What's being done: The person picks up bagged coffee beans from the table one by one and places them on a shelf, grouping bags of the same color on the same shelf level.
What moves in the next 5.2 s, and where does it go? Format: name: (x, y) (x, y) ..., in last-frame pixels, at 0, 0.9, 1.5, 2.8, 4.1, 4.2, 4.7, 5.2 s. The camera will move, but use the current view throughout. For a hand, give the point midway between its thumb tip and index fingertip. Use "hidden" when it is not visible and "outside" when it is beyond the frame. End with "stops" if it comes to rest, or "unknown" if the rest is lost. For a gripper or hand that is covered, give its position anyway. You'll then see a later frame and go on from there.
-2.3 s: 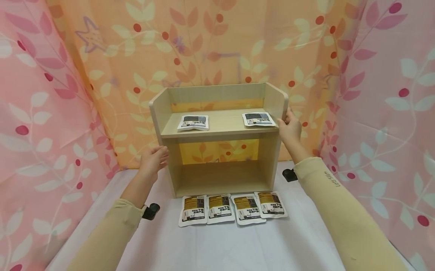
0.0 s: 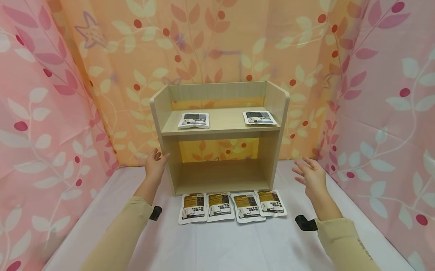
yellow and white coffee bag: (271, 202) (271, 202) (271, 202) (269, 202) (260, 195) (260, 195) (258, 189) (256, 185)
right hand: (302, 159) (299, 182) (295, 195) (284, 205) (277, 200) (276, 199) (273, 194) (271, 190)

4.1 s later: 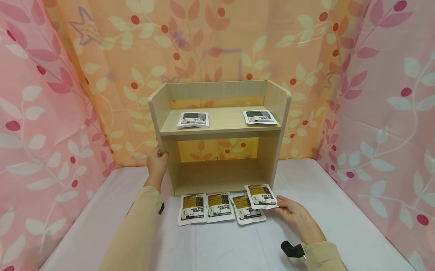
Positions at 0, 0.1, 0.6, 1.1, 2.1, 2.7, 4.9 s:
yellow and white coffee bag: (261, 196) (260, 195) (258, 189) (257, 186) (255, 182) (253, 180) (251, 178)
right hand: (277, 200) (277, 200) (274, 194) (272, 190) (269, 187) (265, 183) (261, 190)

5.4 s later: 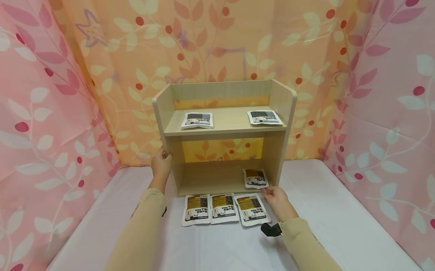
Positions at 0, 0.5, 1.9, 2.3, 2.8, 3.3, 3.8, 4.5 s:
yellow and white coffee bag: (252, 209) (252, 209) (249, 209) (248, 208) (248, 209) (255, 206) (253, 196) (248, 188)

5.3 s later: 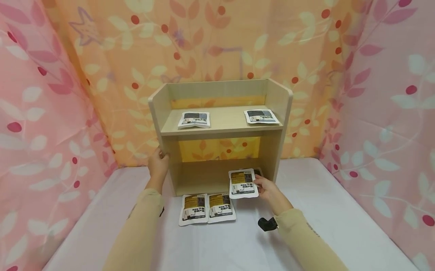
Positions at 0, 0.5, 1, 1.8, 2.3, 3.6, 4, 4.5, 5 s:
yellow and white coffee bag: (243, 183) (237, 180) (231, 179) (227, 179) hidden (231, 179) stops
right hand: (254, 179) (247, 174) (240, 173) (236, 172) unknown

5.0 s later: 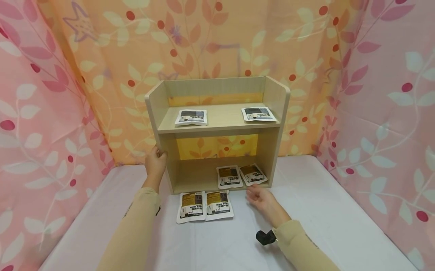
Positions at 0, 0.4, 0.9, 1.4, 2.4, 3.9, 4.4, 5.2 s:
right hand: (252, 188) (249, 195) (244, 201) (239, 204) (234, 207) (232, 207) (237, 207) (236, 200)

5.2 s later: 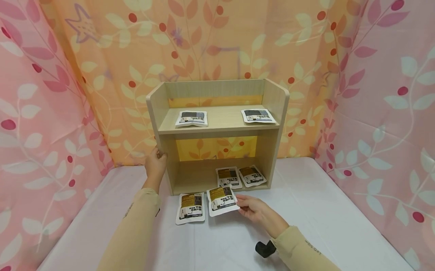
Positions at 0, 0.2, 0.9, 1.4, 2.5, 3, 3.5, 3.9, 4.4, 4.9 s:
yellow and white coffee bag: (222, 200) (222, 197) (217, 188) (214, 185) (208, 181) stops
right hand: (236, 201) (235, 198) (230, 190) (227, 187) (217, 180) (217, 179) (219, 179) (220, 180) (225, 179) (229, 182)

